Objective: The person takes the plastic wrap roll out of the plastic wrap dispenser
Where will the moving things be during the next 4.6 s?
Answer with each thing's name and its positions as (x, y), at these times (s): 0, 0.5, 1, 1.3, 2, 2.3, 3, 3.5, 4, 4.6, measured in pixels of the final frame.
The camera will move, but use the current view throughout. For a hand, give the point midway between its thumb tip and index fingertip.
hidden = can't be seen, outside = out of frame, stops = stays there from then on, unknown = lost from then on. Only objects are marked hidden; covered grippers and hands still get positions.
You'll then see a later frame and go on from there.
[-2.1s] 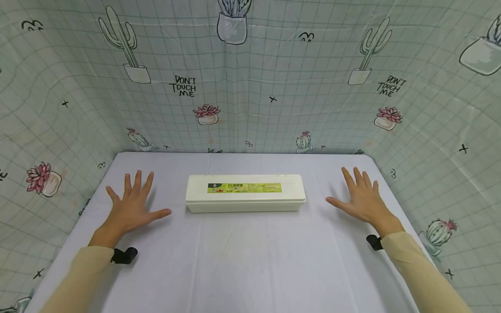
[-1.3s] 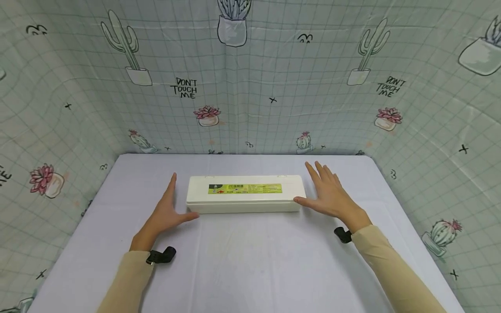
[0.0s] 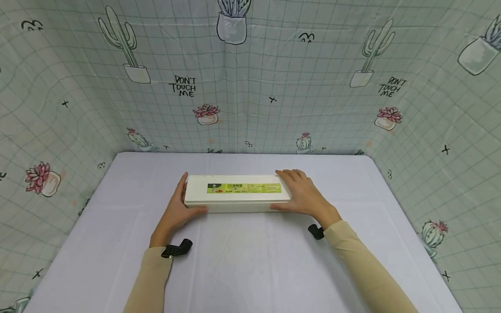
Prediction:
white dispenser lid with yellow-green label: (244, 189) (244, 188) (244, 188) (244, 188) (244, 184) (250, 180) (262, 176) (262, 176) (270, 174) (282, 170)
right hand: (275, 188) (273, 189) (272, 190) (273, 190) (275, 188) (280, 187) (292, 185) (293, 185) (299, 183) (310, 181)

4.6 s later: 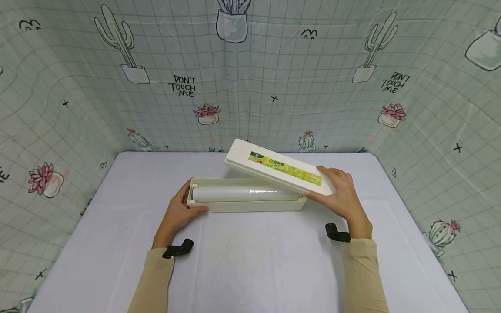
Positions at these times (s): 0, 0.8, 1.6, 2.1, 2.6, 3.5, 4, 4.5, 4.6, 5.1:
white dispenser lid with yellow-green label: (284, 170) (299, 169) (317, 166) (325, 169) (330, 170) (341, 172) (353, 173) (360, 176) (361, 176) (366, 179)
right hand: (313, 180) (326, 181) (342, 182) (347, 184) (353, 184) (363, 187) (375, 191) (382, 194) (382, 194) (386, 197)

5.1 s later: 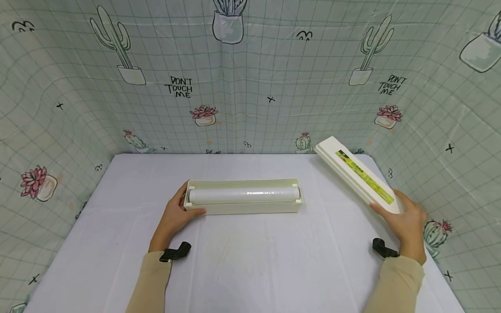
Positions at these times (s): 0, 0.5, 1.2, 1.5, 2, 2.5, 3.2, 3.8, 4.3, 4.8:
white dispenser lid with yellow-green label: (362, 178) (363, 181) (365, 184) (366, 186) stops
right hand: (382, 196) (383, 198) (385, 201) (386, 202) (386, 203) (387, 204) (389, 203) (377, 185) (347, 177) (321, 176)

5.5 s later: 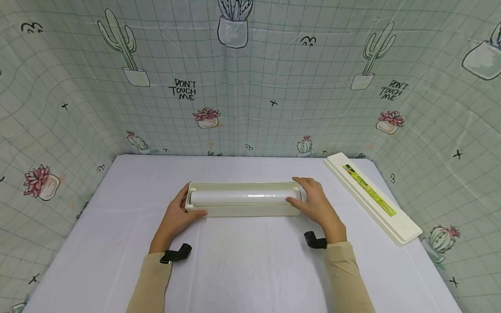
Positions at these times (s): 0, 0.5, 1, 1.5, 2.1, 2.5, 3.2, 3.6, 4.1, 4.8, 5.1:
right hand: (292, 188) (290, 191) (289, 192) (287, 194) (287, 191) (285, 192) (281, 198) (276, 199) (275, 198) (281, 196) (285, 194)

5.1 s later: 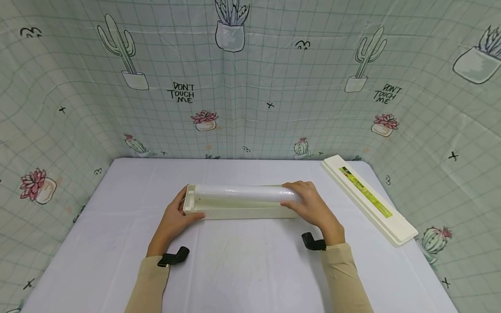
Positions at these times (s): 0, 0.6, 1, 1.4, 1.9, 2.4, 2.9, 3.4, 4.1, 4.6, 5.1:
plastic wrap roll: (250, 194) (256, 189) (260, 187) (266, 184) (275, 181) (280, 179) (285, 177) (288, 178) (290, 179) stops
right hand: (283, 195) (289, 191) (293, 189) (298, 187) (307, 186) (311, 185) (316, 185) (318, 185) (320, 185) stops

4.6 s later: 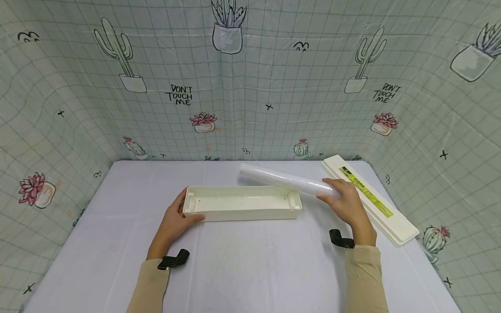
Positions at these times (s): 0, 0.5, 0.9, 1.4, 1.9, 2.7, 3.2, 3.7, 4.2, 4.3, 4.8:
plastic wrap roll: (290, 181) (292, 179) (294, 178) (298, 178) (302, 178) (306, 178) (308, 178) (311, 178) (312, 178) stops
right hand: (321, 188) (322, 186) (323, 186) (327, 186) (330, 187) (334, 189) (336, 190) (338, 191) stops

